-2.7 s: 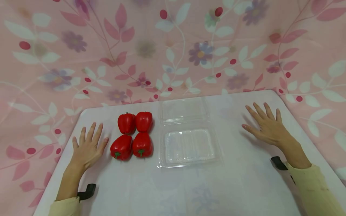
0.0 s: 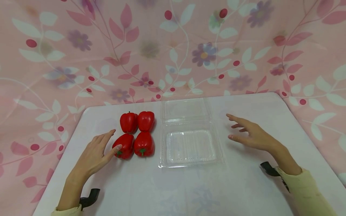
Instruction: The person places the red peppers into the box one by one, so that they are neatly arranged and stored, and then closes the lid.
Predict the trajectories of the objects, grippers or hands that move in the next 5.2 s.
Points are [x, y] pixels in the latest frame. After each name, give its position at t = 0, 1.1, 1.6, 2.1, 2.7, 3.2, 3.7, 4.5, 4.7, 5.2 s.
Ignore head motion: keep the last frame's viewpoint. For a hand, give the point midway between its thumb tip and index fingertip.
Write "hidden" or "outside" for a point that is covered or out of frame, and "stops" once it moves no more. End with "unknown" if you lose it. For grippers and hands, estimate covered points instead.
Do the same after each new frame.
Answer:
left hand: [115, 140] [117, 143] [118, 143] [119, 144] [119, 146] [118, 146] [116, 148] [116, 149] [116, 149] [113, 149]
right hand: [228, 127] [220, 133] [218, 135] [217, 136] unknown

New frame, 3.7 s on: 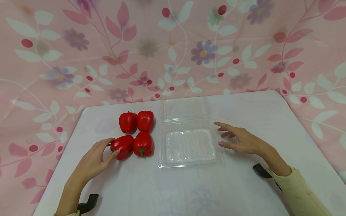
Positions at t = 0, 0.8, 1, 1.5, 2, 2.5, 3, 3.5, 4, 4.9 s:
red bell pepper: [123, 147] [122, 147] [122, 147] [119, 147] [115, 145] [115, 140] [125, 139] [138, 139] [151, 140] [173, 140]
left hand: [115, 148] [116, 149] [116, 150] [112, 149] [107, 147] [107, 144] [117, 143] [129, 143] [142, 143] [164, 143]

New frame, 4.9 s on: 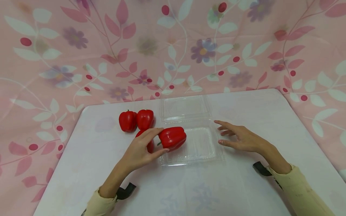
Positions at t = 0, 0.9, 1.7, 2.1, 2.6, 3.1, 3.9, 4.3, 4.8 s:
red bell pepper: [172, 139] [188, 142] [197, 145] [200, 147] [203, 147] stops
left hand: [164, 142] [180, 144] [189, 147] [193, 148] [195, 149] [196, 149] [199, 149] [198, 148] [195, 148]

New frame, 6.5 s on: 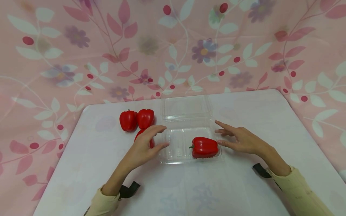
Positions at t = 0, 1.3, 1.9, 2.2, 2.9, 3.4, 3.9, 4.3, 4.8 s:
left hand: [167, 139] [150, 140] [145, 141] [144, 142] [143, 142] [142, 143] stops

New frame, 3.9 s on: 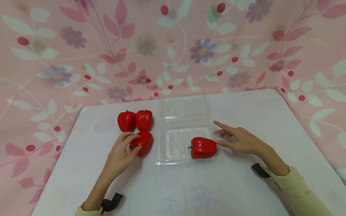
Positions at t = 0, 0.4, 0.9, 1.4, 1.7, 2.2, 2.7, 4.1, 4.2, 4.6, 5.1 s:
red bell pepper: [142, 143] [141, 144] [141, 144] [141, 144] [140, 143] [140, 141] [143, 140] [158, 140] [159, 140] [163, 140] [170, 143]
left hand: [138, 145] [137, 144] [138, 145] [138, 145] [138, 145] [137, 143] [139, 142] [150, 141] [151, 141] [156, 143] [162, 145]

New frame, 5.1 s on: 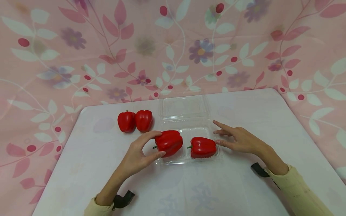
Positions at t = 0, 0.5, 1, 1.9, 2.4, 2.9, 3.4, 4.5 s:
red bell pepper: [169, 143] [173, 144] [174, 145] stops
left hand: [162, 145] [166, 146] [167, 147] [169, 148] [169, 148] [169, 149] [169, 149] [161, 143]

